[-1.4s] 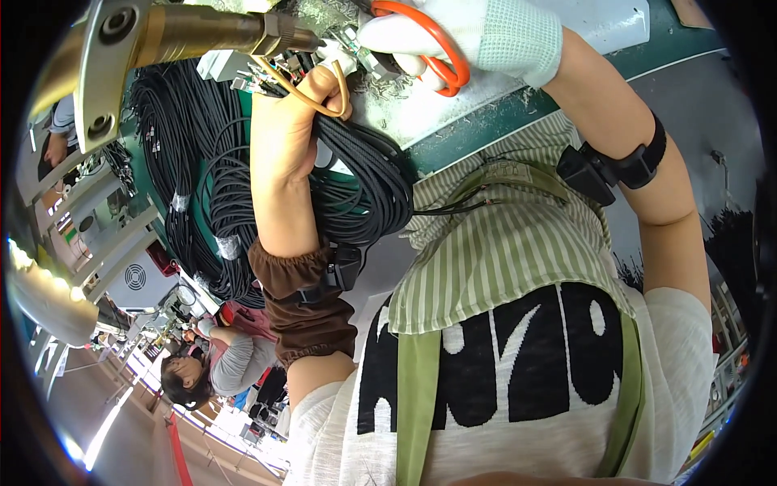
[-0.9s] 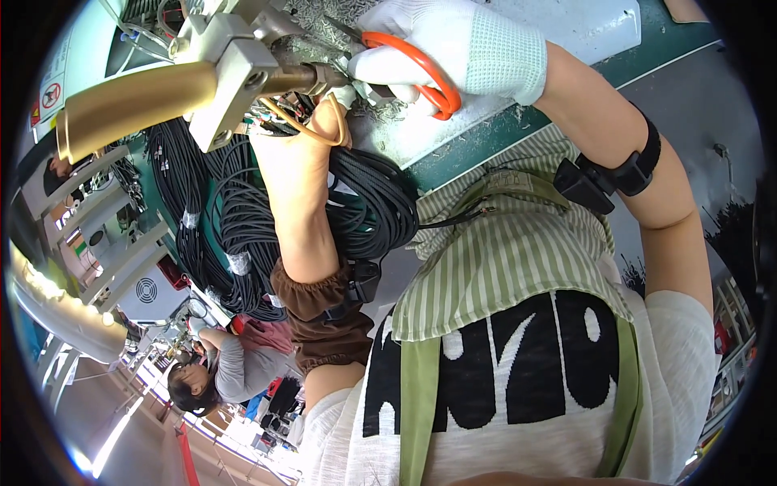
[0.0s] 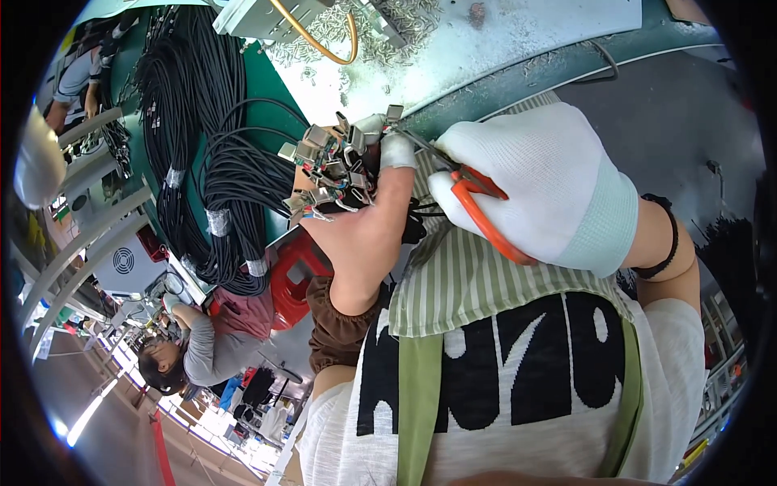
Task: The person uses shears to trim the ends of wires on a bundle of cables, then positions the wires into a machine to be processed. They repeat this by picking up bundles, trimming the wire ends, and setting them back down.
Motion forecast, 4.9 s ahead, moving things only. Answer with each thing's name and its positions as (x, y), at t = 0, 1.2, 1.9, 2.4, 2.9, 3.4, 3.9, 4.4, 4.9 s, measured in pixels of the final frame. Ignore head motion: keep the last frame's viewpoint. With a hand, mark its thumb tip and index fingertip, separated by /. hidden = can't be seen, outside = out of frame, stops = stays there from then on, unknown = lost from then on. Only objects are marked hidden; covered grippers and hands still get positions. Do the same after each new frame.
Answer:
orange-handled shears: (474, 194) (449, 107) (482, 101) (497, 121) (468, 170) (493, 171) (460, 155) (485, 53) (415, 19)
bundle of black cables with connectors: (303, 176) (297, 166) (293, 167) (317, 183) (294, 150) (308, 166) (298, 150) (342, 181) (343, 159)
left hand: (399, 152)/(368, 132) (387, 134)/(372, 123) (407, 153)/(386, 120) (414, 153)/(419, 125) (395, 142)/(395, 115) (412, 134)/(391, 105) (392, 124)/(371, 103) (326, 78)/(329, 76) (327, 54)/(322, 66)
right hand: (455, 183)/(478, 168) (407, 105)/(420, 98) (427, 111)/(430, 103) (445, 115)/(464, 149) (440, 130)/(445, 105) (463, 150)/(465, 133) (450, 116)/(456, 105) (443, 53)/(452, 55) (352, 25)/(384, 45)

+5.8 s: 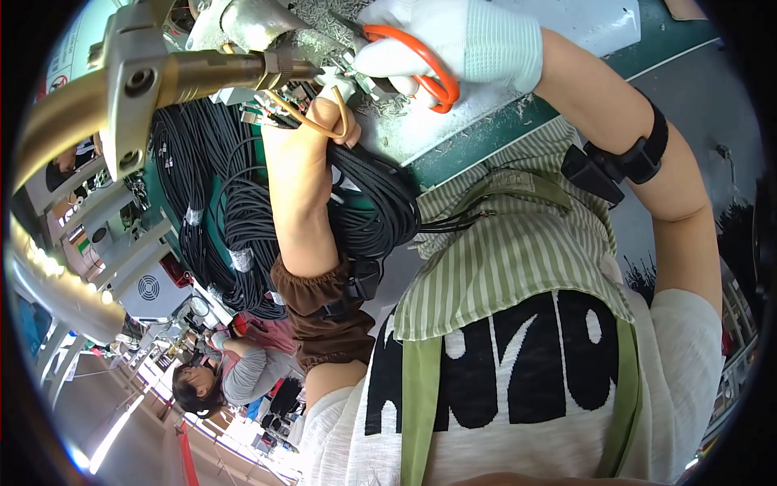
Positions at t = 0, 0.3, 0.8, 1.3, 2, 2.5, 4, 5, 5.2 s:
orange-handled shears: (409, 51) (531, 88) (497, 129) (440, 191) (465, 160) (427, 176) (476, 166) (465, 168) (478, 169)
bundle of black cables with connectors: (362, 192) (347, 211) (308, 202) (287, 202) (306, 200) (318, 202) (314, 182) stops
single black cable: hidden (427, 121) (379, 88) stops
left hand: (328, 90)/(329, 93) (319, 149)/(327, 136) (380, 180)/(369, 142) (316, 175)/(315, 138) (314, 160)/(325, 141) (288, 166)/(307, 140) (408, 160)/(407, 146) (401, 148)/(384, 132) (402, 147)/(397, 135)
right hand: (361, 65)/(390, 76) (487, 70)/(506, 60) (453, 135)/(459, 120) (417, 188)/(421, 168) (419, 159)/(429, 134) (396, 186)/(427, 178) (443, 147)/(452, 125) (453, 142)/(469, 134) (442, 169)/(458, 154)

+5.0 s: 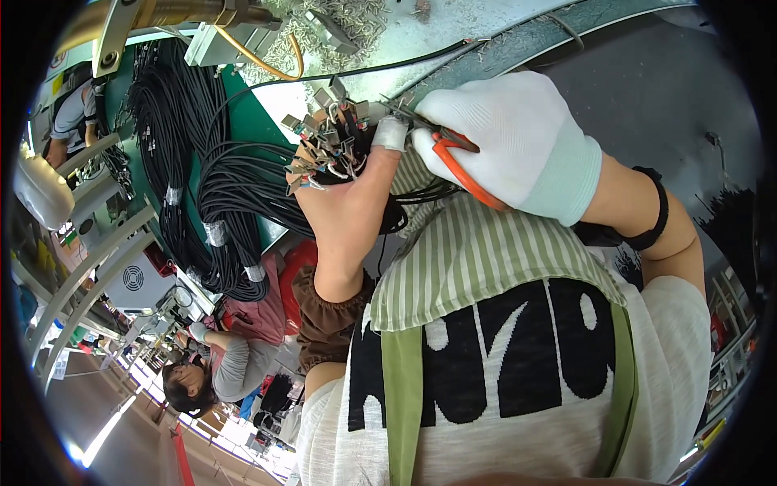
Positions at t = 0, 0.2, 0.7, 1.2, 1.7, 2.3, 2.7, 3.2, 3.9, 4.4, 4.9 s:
orange-handled shears: (449, 152) (463, 153) (402, 17) (399, 12) (397, 19) (472, 75) (454, 181) (469, 125) (498, 175) (447, 149) (452, 167)
bundle of black cables with connectors: (297, 164) (298, 159) (339, 153) (346, 153) (347, 161) (299, 179) (292, 177) (301, 201) (291, 196) (277, 191) (280, 180)
left hand: (385, 132)/(367, 115) (386, 131)/(381, 119) (309, 56)/(313, 54) (321, 56)/(323, 51) (325, 64)/(316, 59) (361, 168)/(364, 148) (374, 168)/(378, 146) (389, 168)/(379, 139) (397, 203)/(416, 187) (374, 166)/(351, 146) (379, 168)/(345, 133)
right hand: (438, 125)/(454, 118) (425, 152)/(443, 138) (352, 24)/(365, 4) (341, 26)/(371, 41) (345, 30)/(378, 45) (434, 62)/(456, 54) (412, 163)/(434, 127) (406, 117)/(441, 158) (448, 193)/(489, 212) (419, 131)/(428, 111) (437, 129)/(442, 112)

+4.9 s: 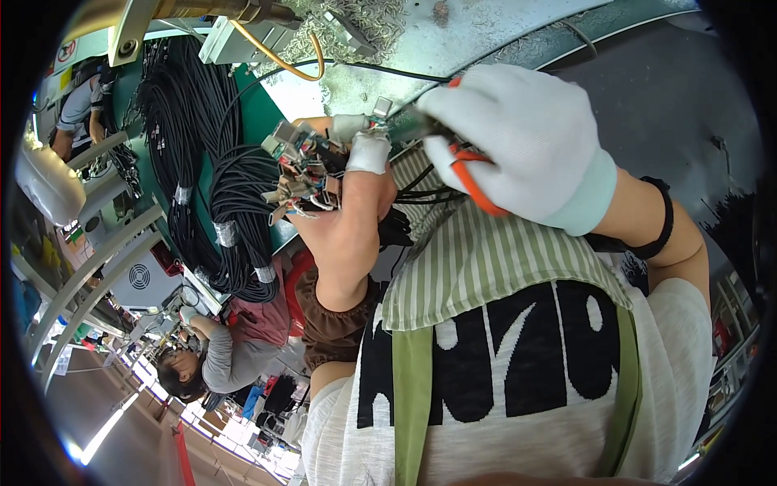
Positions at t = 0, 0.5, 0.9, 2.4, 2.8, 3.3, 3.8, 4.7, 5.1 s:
orange-handled shears: (461, 164) (559, 76) (440, 165) (413, 21) (412, 22) (409, 23) (512, 74) (478, 147) (502, 188)
bundle of black cables with connectors: (289, 176) (318, 200) (286, 173) (349, 161) (360, 171) (358, 168) (303, 175) (303, 183) (307, 199)
single black cable: (362, 67) (362, 67) (362, 67) (362, 67) (362, 67) (362, 67) (385, 69) (434, 96) (434, 96)
left hand: (388, 165)/(354, 130) (425, 164)/(412, 138) (380, 145)/(351, 111) (321, 56)/(323, 68) (341, 62)/(323, 66) (341, 65)/(328, 68) (328, 144)/(333, 126) (408, 166)/(384, 138) (442, 221)/(444, 211)
right hand: (446, 126)/(451, 109) (457, 31)/(487, 35) (432, 130)/(428, 118) (355, 32)/(391, 42) (355, 30)/(400, 53) (352, 35)/(401, 56) (475, 72)/(488, 41) (431, 141)/(443, 133) (450, 207)/(461, 211)

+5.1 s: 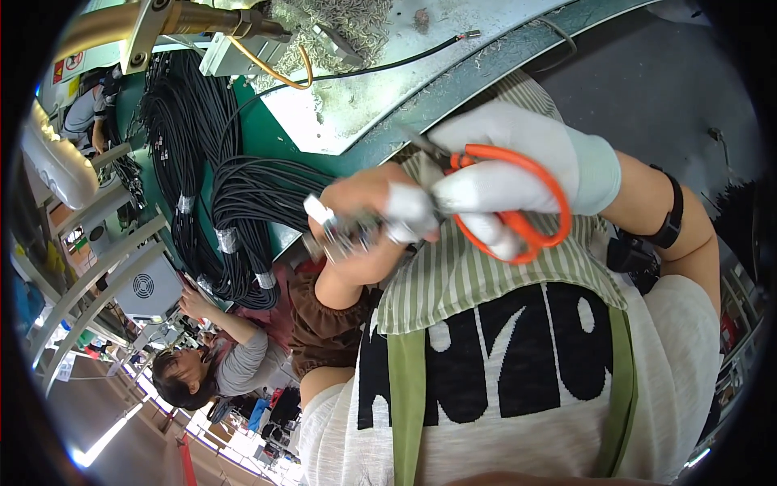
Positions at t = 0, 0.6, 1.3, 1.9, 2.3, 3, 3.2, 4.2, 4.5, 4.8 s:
orange-handled shears: (495, 185) (477, 168) (465, 155) (427, 36) (395, 38) (397, 40) (395, 41) (497, 137) (457, 164) (458, 158)
bundle of black cables with connectors: (303, 204) (311, 180) (309, 177) (348, 174) (351, 170) (354, 178) (353, 180) (312, 197) (308, 182) (302, 174)
left hand: (438, 222)/(439, 212) (417, 143)/(396, 126) (412, 128)/(389, 111) (320, 90)/(315, 84) (321, 77)/(318, 74) (343, 76)/(319, 72) (340, 77)/(319, 75) (398, 165)/(391, 142) (401, 173)/(392, 147) (402, 150)/(379, 126)
right hand: (443, 205)/(455, 211) (479, 140)/(486, 120) (452, 133)/(469, 121) (390, 40)/(406, 24) (342, 45)/(377, 58) (371, 74)/(384, 64) (371, 74)/(387, 66) (441, 140)/(465, 146) (429, 157)/(435, 146) (458, 127)/(456, 104)

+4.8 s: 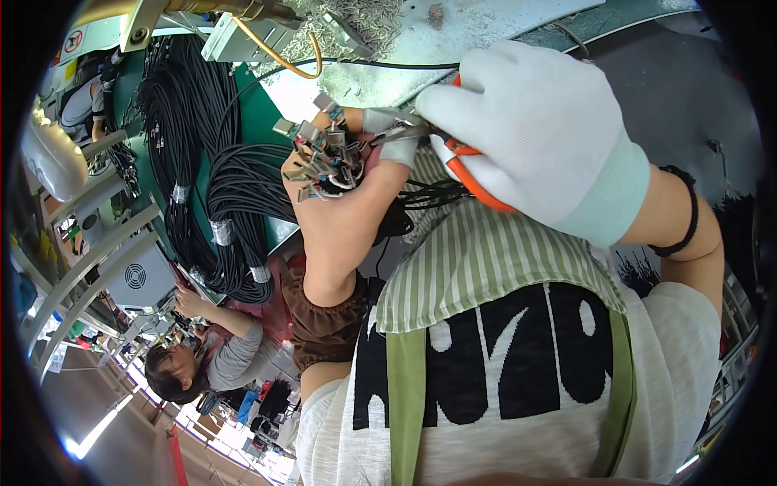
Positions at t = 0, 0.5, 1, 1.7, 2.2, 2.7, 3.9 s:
orange-handled shears: (456, 156) (483, 169) (458, 158) (437, 28) (408, 28) (406, 30) (472, 120)
bundle of black cables with connectors: (297, 168) (297, 168) (307, 167) (343, 169) (346, 165) (350, 175) (302, 176)
left hand: (399, 146)/(377, 121) (389, 130)/(355, 109) (401, 128)/(379, 108) (320, 69)/(317, 58) (335, 69)/(321, 69) (338, 69)/(318, 60) (395, 163)/(395, 126)
right hand: (457, 124)/(456, 100) (449, 160)/(467, 155) (447, 128)/(462, 122) (373, 27)/(407, 34) (356, 45)/(397, 55) (354, 44)/(397, 65) (422, 127)/(437, 142)

